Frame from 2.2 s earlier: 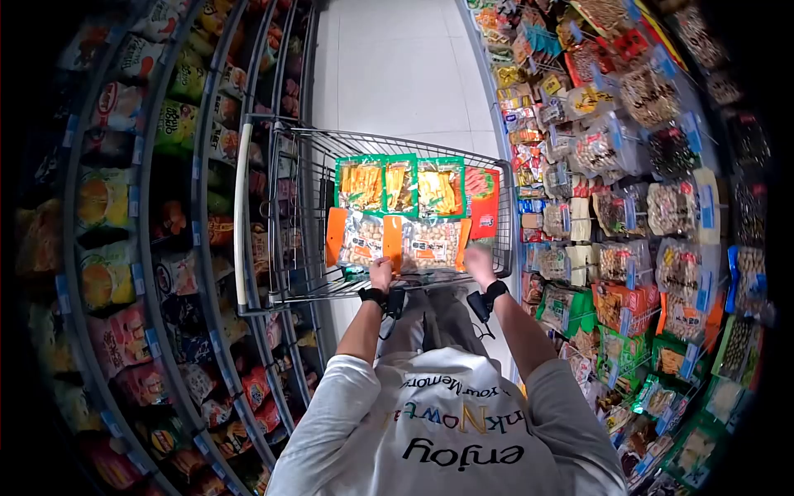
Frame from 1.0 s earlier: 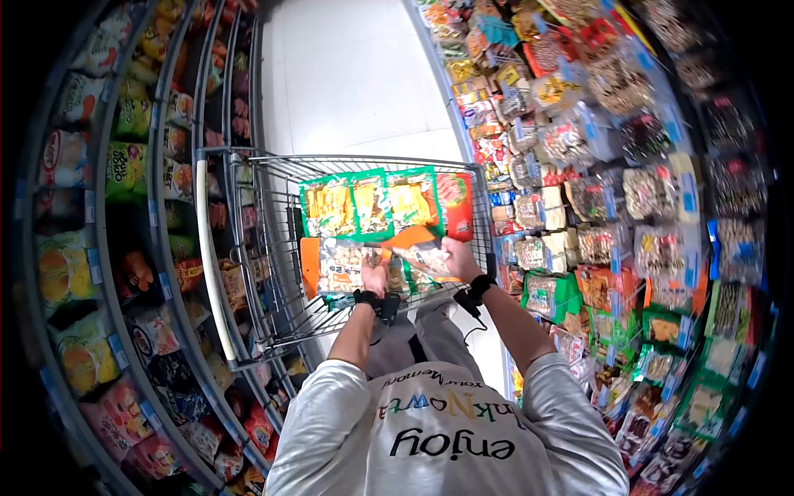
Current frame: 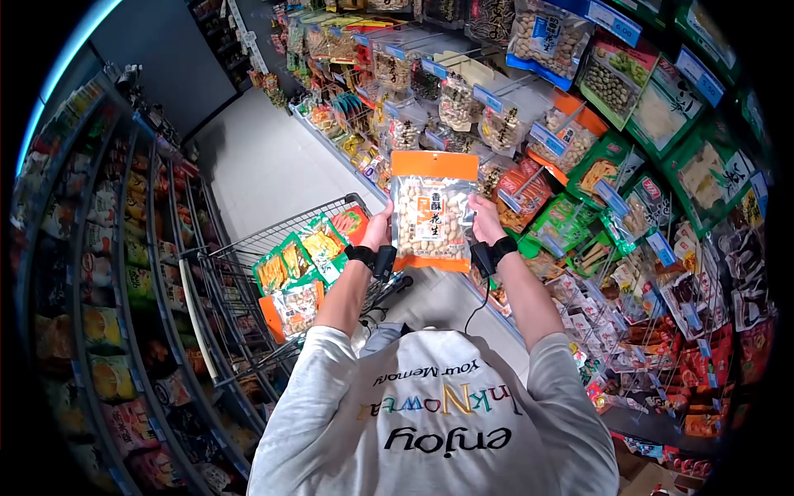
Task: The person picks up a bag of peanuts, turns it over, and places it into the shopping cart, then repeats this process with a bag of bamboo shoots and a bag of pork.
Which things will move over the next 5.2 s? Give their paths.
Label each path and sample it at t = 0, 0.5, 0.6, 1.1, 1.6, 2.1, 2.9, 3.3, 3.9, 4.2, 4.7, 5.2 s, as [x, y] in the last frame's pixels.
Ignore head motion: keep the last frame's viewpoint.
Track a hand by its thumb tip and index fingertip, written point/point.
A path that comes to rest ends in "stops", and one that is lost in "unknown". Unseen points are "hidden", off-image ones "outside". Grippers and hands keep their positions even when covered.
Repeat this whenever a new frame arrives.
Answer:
orange-edged bag of peanuts: [433, 212] [435, 207] [436, 208] [438, 207] [507, 193] [538, 177] [538, 174] [537, 171] [537, 171] [534, 171] [534, 170] [551, 150]
left hand: [390, 198]/[403, 202] [392, 199]/[405, 205] [392, 200]/[405, 206] [401, 194]/[407, 201] [495, 147]/[494, 148] [523, 134]/[523, 134] [525, 131]/[525, 133] [525, 127]/[525, 128] [525, 130]/[527, 130] [522, 129]/[524, 127] [527, 127]/[528, 127] [533, 128]/[530, 122]
right hand: [471, 193]/[464, 194] [472, 190]/[467, 191] [472, 190]/[466, 189] [475, 189]/[467, 189] [541, 181]/[533, 182] [572, 171]/[568, 168] [575, 167]/[572, 161] [575, 163]/[571, 158] [576, 162]/[573, 159] [574, 161]/[571, 162] [576, 161]/[573, 163] [586, 153]/[584, 158]

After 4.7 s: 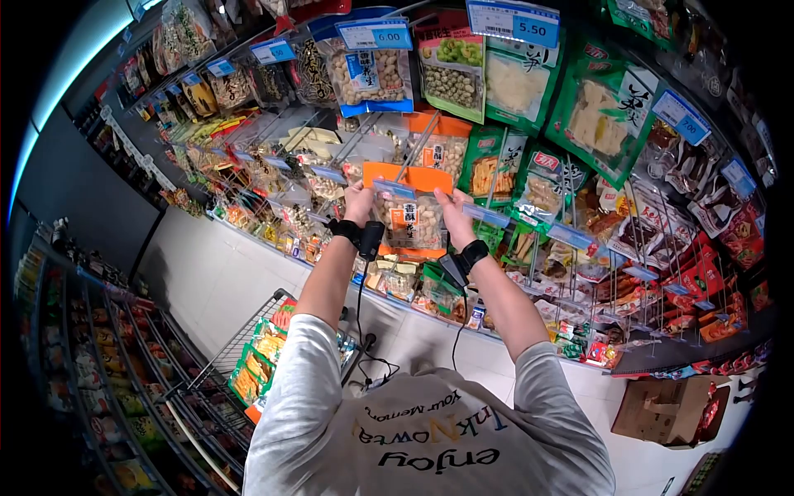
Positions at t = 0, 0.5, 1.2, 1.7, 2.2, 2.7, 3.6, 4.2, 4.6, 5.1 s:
orange-edged bag of peanuts: [408, 212] [422, 180] [425, 173] stops
orange-edged bag of peanuts: [277, 409] [277, 409] [277, 409] [277, 409] [281, 409] [283, 412] [272, 328] [310, 268] stops
left hand: [378, 178]/[381, 177] [387, 175]/[384, 168] [289, 382]/[290, 380] [281, 411]/[282, 410] [294, 428]/[296, 422] [300, 421]/[303, 419] [254, 346]/[259, 346] [286, 297]/[291, 290] stops
right hand: [439, 188]/[439, 190] [454, 168]/[455, 173] [316, 329]/[313, 328] [299, 365]/[296, 366] [260, 396]/[256, 393] [263, 396]/[258, 393] [279, 306]/[280, 309] [337, 250]/[332, 251] [343, 250]/[337, 251] [337, 254]/[331, 256]

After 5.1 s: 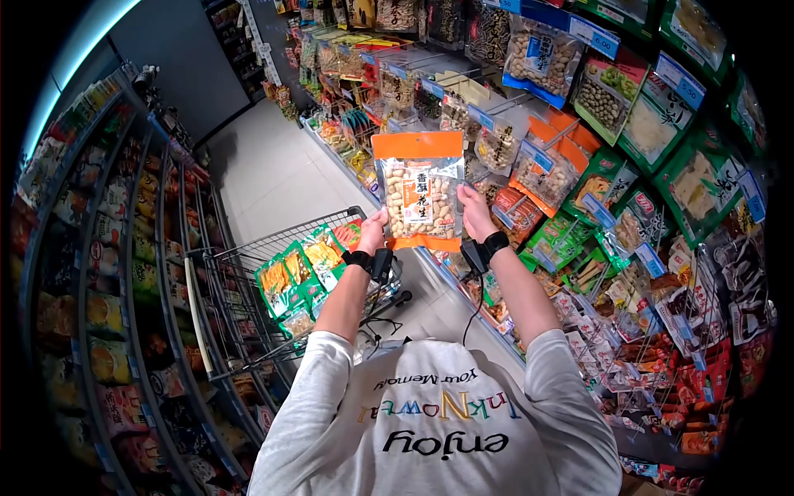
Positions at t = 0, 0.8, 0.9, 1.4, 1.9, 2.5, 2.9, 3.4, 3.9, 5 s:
orange-edged bag of peanuts: [421, 191] [442, 217] [456, 224] [512, 203] [523, 194] [526, 191] [537, 182] [542, 173] stops
left hand: [384, 207]/[392, 205] [413, 185]/[417, 189] [431, 182]/[435, 189] [501, 157]/[502, 157] [513, 141]/[514, 144] [521, 138]/[522, 143] [521, 139]/[516, 143] [459, 199]/[461, 197] [301, 301]/[304, 300] [325, 312]/[329, 314]
right hand: [461, 185]/[453, 185] [482, 206]/[477, 207] [496, 204]/[490, 204] [550, 185]/[545, 187] [565, 175]/[561, 176] [565, 169]/[565, 182] [578, 166]/[581, 178] [513, 210]/[514, 203] [352, 269]/[347, 268] [351, 273]/[354, 272]

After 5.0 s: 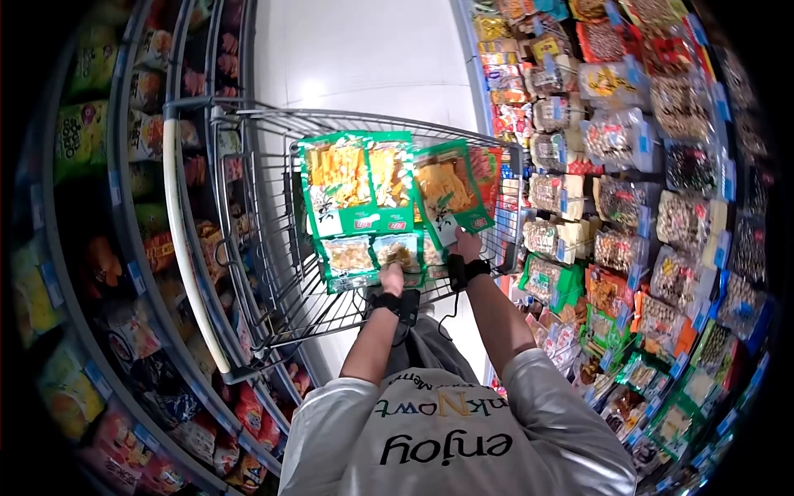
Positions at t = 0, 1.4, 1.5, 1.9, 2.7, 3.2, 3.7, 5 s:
green bag of bamboo shoots: [449, 192] [600, 371] [600, 374] [605, 379] [603, 374] [607, 387] [631, 386] [648, 362]
left hand: [397, 258]/[400, 261] [602, 373]/[601, 373] [602, 378]/[601, 377] [606, 386]/[604, 383] [605, 382]/[606, 376] [633, 389]/[632, 387] [655, 388]/[655, 385] [656, 369]/[665, 361]
right hand: [457, 225]/[459, 222] [615, 393]/[615, 382] [616, 395]/[614, 388] [617, 400]/[615, 395] [615, 401]/[615, 395] [623, 411]/[623, 403] [643, 411]/[644, 407] [646, 392]/[648, 389]

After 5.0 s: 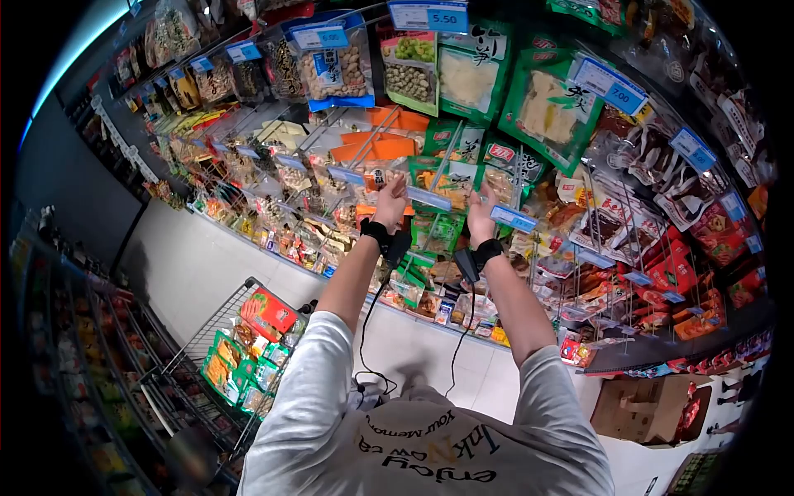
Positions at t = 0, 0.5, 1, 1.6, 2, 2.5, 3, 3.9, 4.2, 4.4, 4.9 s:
green bag of bamboo shoots: [230, 353] [230, 353] [230, 353] [230, 353] [233, 354] [257, 327] [331, 305] [330, 306] [316, 307] [307, 310] [315, 309]
left hand: [408, 191]/[404, 175] [300, 324]/[301, 317] [245, 368]/[247, 368] [243, 367]/[247, 367] [248, 362]/[247, 363] [242, 326]/[245, 322] [298, 306]/[301, 302] [293, 311]/[310, 311] [278, 316]/[294, 314] [269, 319]/[286, 318] [277, 318]/[293, 316]
right hand: [471, 193]/[477, 187] [331, 286]/[328, 283] [265, 341]/[264, 341] [268, 340]/[270, 340] [267, 341]/[269, 341] [297, 313]/[291, 310] [339, 293]/[337, 271] [346, 276]/[338, 278] [329, 275]/[324, 277] [318, 282]/[314, 285] [325, 279]/[321, 280]

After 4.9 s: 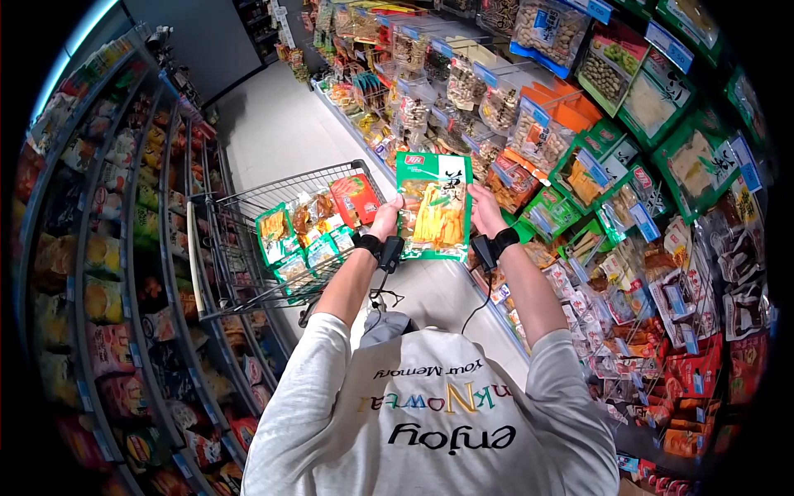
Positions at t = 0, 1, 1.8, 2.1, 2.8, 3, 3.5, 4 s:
green bag of bamboo shoots: [434, 207] [567, 205] [574, 199] [587, 175] stops
left hand: [400, 192]/[415, 200] [572, 161]/[573, 164] [572, 154]/[575, 156] [570, 154]/[573, 151] [372, 220]/[371, 218] [310, 230]/[311, 227] [298, 245]/[302, 239] [289, 244]/[292, 244]
right hand: [470, 183]/[463, 182] [606, 198]/[604, 194] [612, 188]/[612, 190] [614, 187]/[615, 190] [448, 198]/[440, 192] [380, 209]/[373, 207] [338, 210]/[338, 211] [345, 210]/[345, 212]

